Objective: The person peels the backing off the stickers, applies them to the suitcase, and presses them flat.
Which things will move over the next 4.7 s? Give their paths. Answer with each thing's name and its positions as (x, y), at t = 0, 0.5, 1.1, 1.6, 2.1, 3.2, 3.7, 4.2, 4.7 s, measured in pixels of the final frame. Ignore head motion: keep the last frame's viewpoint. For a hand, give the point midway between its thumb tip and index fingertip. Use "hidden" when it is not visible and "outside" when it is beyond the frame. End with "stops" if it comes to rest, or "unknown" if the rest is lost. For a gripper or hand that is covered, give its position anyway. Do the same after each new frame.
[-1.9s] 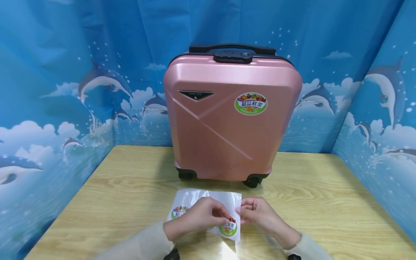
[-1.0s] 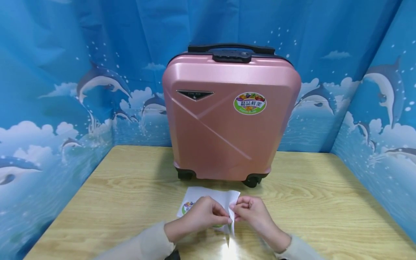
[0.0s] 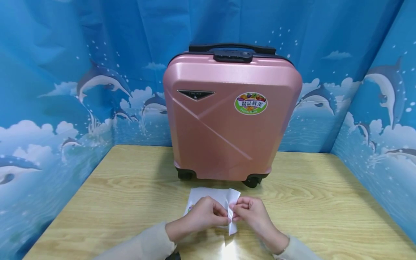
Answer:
white sticker backing sheet: (211, 208) (211, 202) (212, 200) (215, 199) (220, 198) (219, 211) (213, 222) stops
oval fruit sticker: (227, 216) (224, 210) (225, 207) (225, 209) (227, 210) (222, 211) (223, 203) (224, 199) (226, 195)
left hand: (229, 222) (228, 220) (226, 219) (220, 214) (220, 209) (212, 202) (212, 195) (213, 192) (215, 189)
right hand: (229, 208) (229, 213) (230, 213) (236, 211) (242, 210) (249, 222) (250, 219) (250, 197) (237, 199)

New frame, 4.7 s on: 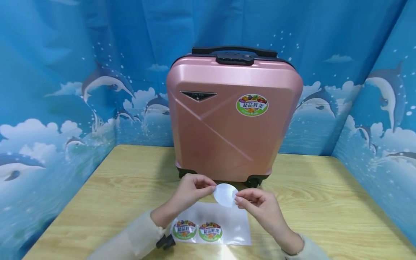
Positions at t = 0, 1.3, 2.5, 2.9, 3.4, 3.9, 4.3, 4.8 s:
oval fruit sticker: (227, 195) (229, 192) (228, 189) (229, 191) (230, 185) (237, 169) (241, 156) (243, 147)
left hand: (216, 189) (228, 190) (214, 183) (217, 184) (218, 182) (224, 168) (227, 156) (229, 147)
right hand: (237, 199) (228, 196) (236, 200) (237, 201) (241, 191) (248, 172) (252, 157) (255, 148)

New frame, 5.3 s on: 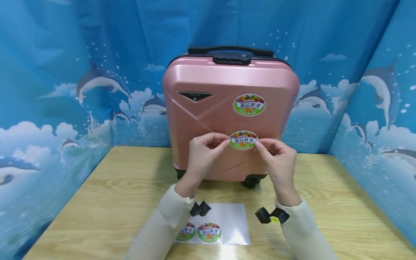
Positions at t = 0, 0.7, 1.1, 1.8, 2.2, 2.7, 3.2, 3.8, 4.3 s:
oval fruit sticker: (244, 140) (244, 131) stops
left hand: (229, 140) (230, 131) (231, 130) (232, 129) stops
right hand: (256, 142) (256, 134) (257, 133) (255, 132) stops

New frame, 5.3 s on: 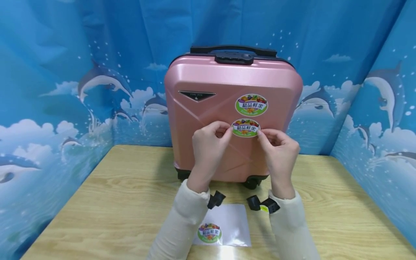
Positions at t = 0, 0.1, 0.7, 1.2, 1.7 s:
left hand: (230, 127) (231, 127) (230, 128) (236, 126) (247, 128)

